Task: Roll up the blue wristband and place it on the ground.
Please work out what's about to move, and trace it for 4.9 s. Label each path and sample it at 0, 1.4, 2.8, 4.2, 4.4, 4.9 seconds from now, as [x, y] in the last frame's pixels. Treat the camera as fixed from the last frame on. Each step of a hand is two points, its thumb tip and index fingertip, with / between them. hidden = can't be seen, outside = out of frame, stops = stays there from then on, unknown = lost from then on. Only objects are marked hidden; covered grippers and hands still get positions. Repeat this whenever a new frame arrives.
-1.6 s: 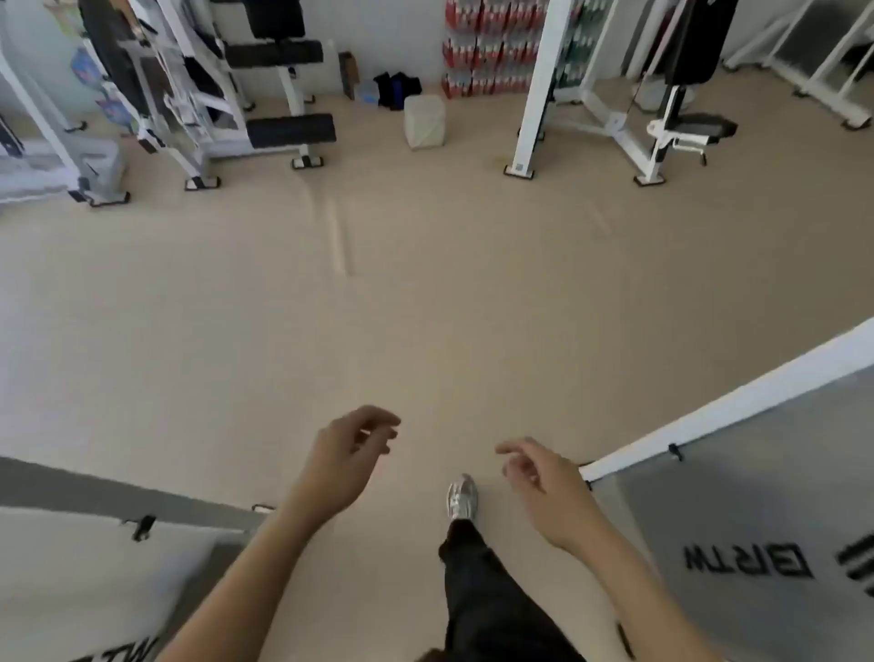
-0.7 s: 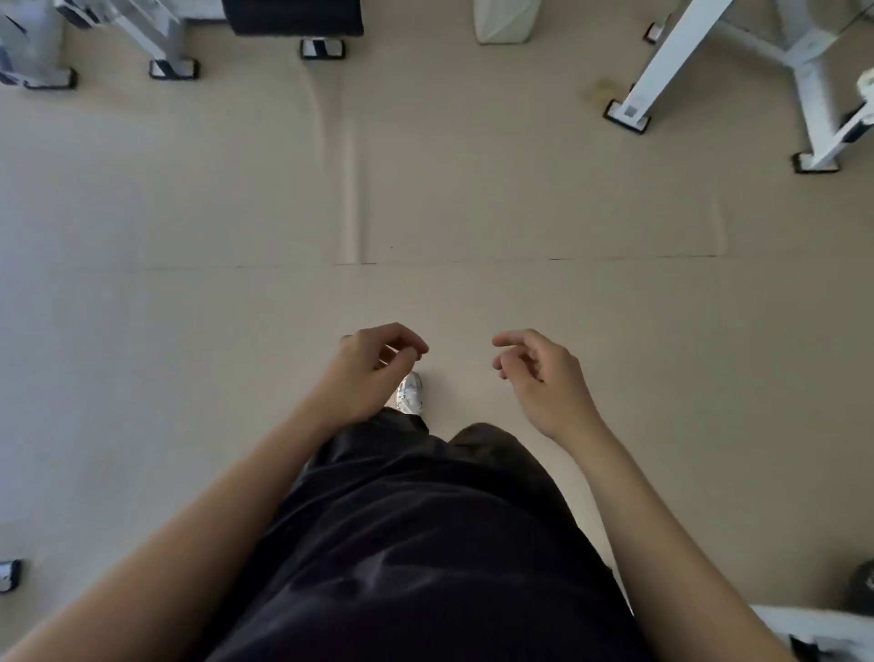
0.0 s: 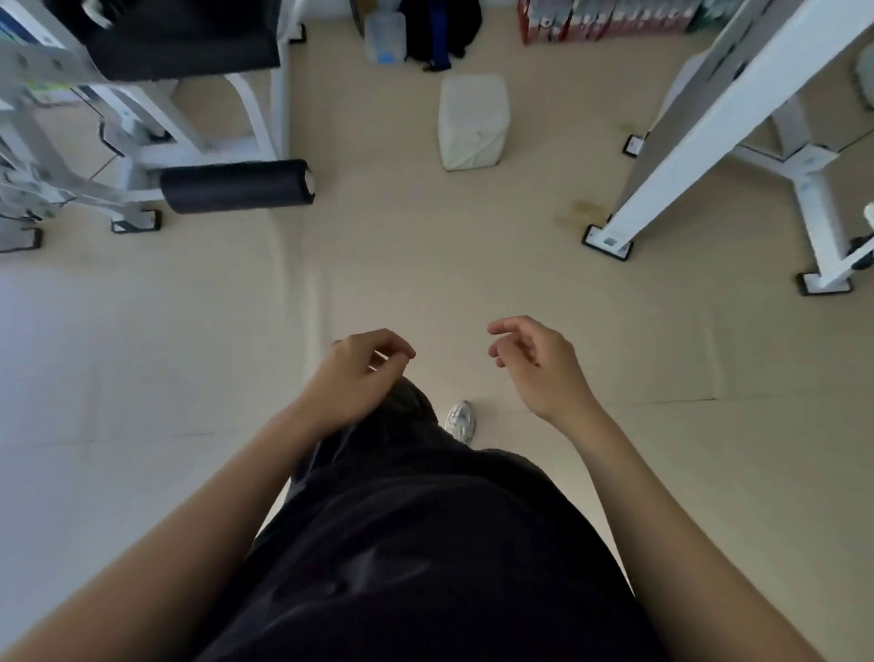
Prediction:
left hand: [401, 356]/[415, 358] outside outside [434, 21]/[424, 14] [434, 25]/[416, 21] [445, 34]/[436, 24]
right hand: [504, 343]/[488, 336] outside outside [466, 5]/[468, 5] [462, 13]/[464, 11] [465, 31]/[467, 23]

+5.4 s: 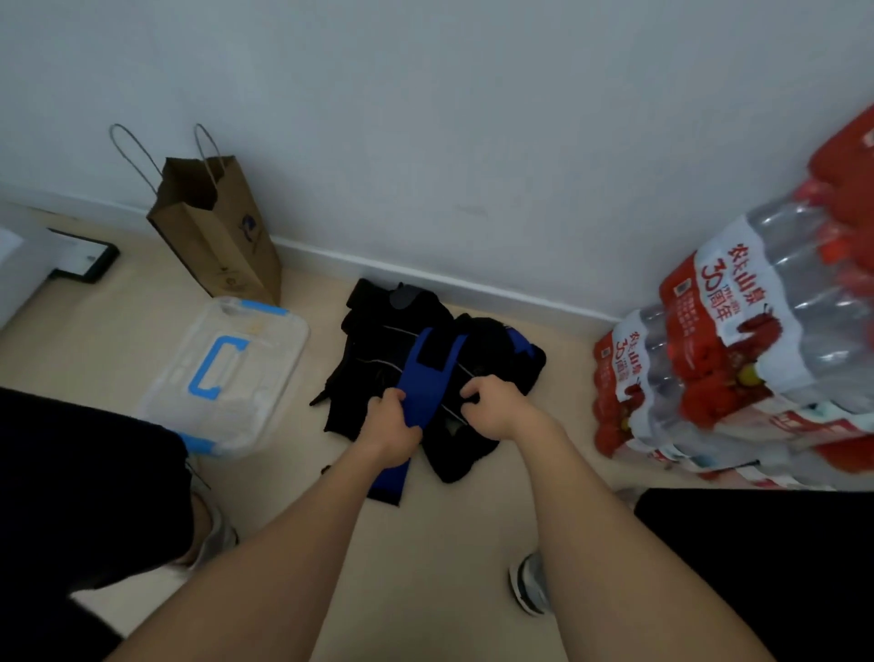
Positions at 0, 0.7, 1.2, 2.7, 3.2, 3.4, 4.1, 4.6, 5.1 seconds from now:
blue wristband strap: [417, 403] [442, 403] [446, 431] [425, 417] [421, 450] [418, 449] [351, 471] [367, 496] [408, 458]
black support brace: [451, 379] [433, 376] [433, 376] [433, 376] [433, 376] [433, 376] [433, 376] [440, 377] [441, 365]
left hand: [419, 430]/[400, 394] [425, 432]/[423, 437] [414, 471]/[432, 462] [409, 414]/[411, 420] [461, 381]/[430, 352] [438, 368]/[443, 365] [410, 412]/[381, 443] [391, 443]/[371, 454] [445, 400]/[432, 403]
right hand: [468, 406]/[465, 395] [466, 425]/[471, 446] [475, 346]/[464, 351] [461, 341]/[448, 350] [429, 347]/[432, 353] [441, 343]/[439, 356] [461, 383]/[455, 373] [480, 462]/[519, 440] [537, 374]/[529, 370]

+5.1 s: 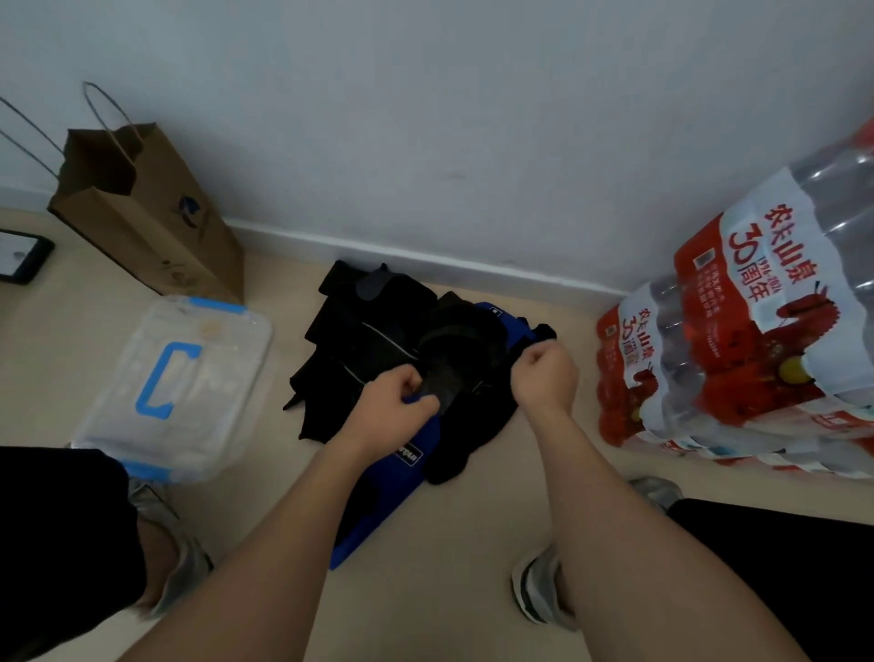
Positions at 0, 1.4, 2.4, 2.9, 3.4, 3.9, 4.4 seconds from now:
blue wristband strap: [389, 478] [326, 462] [310, 487] [299, 552] [313, 541] [370, 487] [337, 520]
blue wristband strap: [512, 328] [434, 292] [452, 492] [406, 599] [381, 595] [387, 569] [405, 563]
left hand: [430, 403]/[417, 407] [335, 253]/[373, 278] [318, 310]/[306, 309] [370, 436]/[350, 436] [343, 447]/[327, 465] [400, 405]/[394, 418] [368, 416]/[357, 443]
right hand: [534, 363]/[526, 358] [427, 220]/[393, 194] [498, 495]/[521, 472] [476, 538]/[478, 506] [442, 456]/[479, 428] [436, 414]/[438, 416] [377, 421]/[373, 421]

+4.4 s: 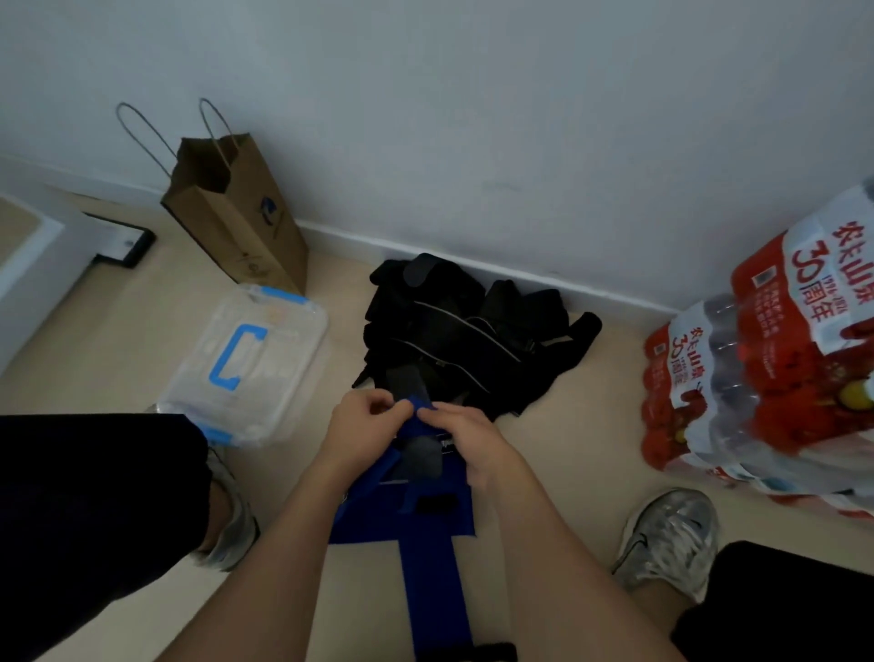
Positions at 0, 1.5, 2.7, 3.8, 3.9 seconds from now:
blue wristband strap: [371, 498] [427, 400] [384, 372] [369, 273] [358, 268]
blue wristband strap: [432, 546] [538, 511] [445, 539] [443, 472] [431, 465]
left hand: [408, 406]/[395, 429] [415, 310]/[427, 296] [406, 346]/[422, 317] [401, 333]/[393, 239] [398, 340]/[402, 239]
right hand: [415, 412]/[412, 413] [482, 399]/[489, 427] [417, 356]/[434, 386] [464, 278]/[455, 271] [443, 268]/[451, 253]

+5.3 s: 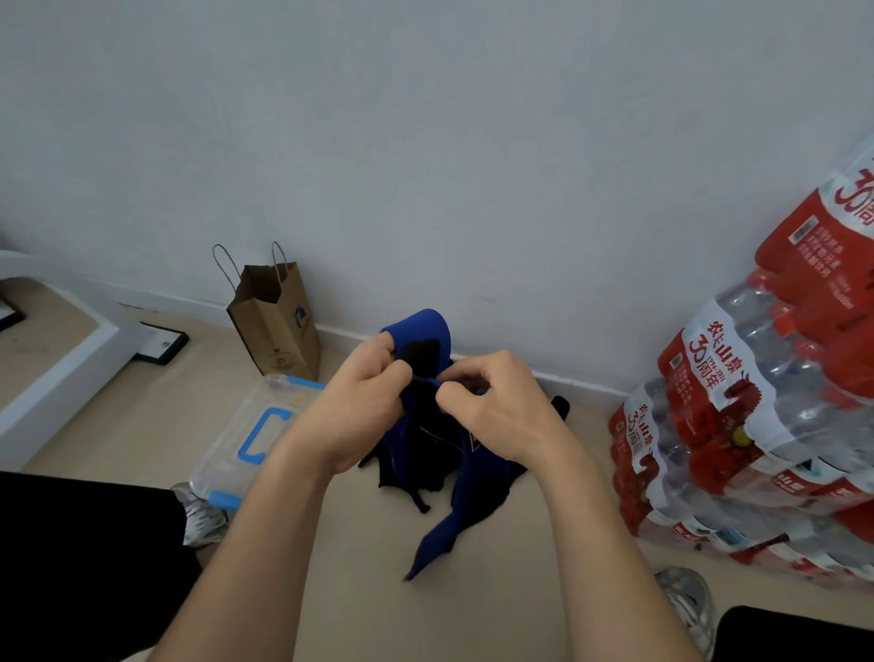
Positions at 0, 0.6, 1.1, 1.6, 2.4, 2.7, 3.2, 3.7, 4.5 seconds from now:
blue wristband strap: [414, 352] [386, 350] [386, 336] [402, 338] [397, 459] [414, 485] [381, 548] [383, 578] [362, 590]
blue wristband strap: [471, 478] [444, 384] [434, 393] [437, 389] [481, 474] [506, 479] [514, 463] [495, 416] [412, 364]
left hand: [410, 383]/[428, 364] [398, 386]/[419, 344] [403, 334]/[416, 329] [419, 340]/[419, 340] [393, 374]/[384, 423] [418, 461]/[476, 378] [409, 422]/[405, 437] [390, 489]/[374, 519] [416, 349]/[415, 352]
right hand: [448, 389]/[432, 397] [416, 370]/[441, 329] [417, 367]/[429, 331] [399, 396]/[427, 387] [427, 391]/[463, 423] [441, 380]/[450, 420] [490, 428]/[476, 440] [497, 401]/[486, 398] [413, 322]/[417, 324]

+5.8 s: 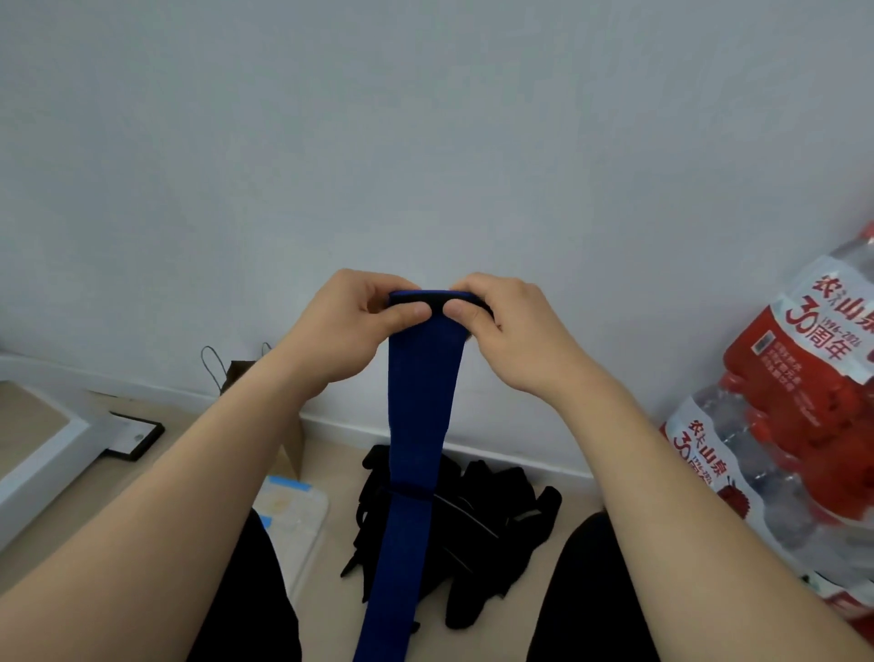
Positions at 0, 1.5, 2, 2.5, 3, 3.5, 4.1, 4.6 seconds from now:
blue wristband strap: [396, 580] [381, 567] [353, 590] [368, 597] [348, 643] [354, 651] [377, 650] [375, 614]
blue wristband strap: [423, 375] [383, 353] [385, 372] [405, 385] [381, 393] [391, 384] [404, 401] [391, 385]
left hand: [418, 306]/[435, 308] [381, 291]/[381, 280] [396, 316]/[403, 299] [410, 327]/[422, 322] [380, 300]/[389, 319] [396, 319]/[400, 321] [405, 340]/[421, 332] [396, 310]/[418, 315]
right hand: [454, 303]/[447, 313] [410, 283]/[397, 260] [416, 307]/[423, 300] [438, 330]/[444, 323] [404, 324]/[411, 313] [421, 325]/[428, 322] [424, 346]/[432, 321] [424, 310]/[425, 305]

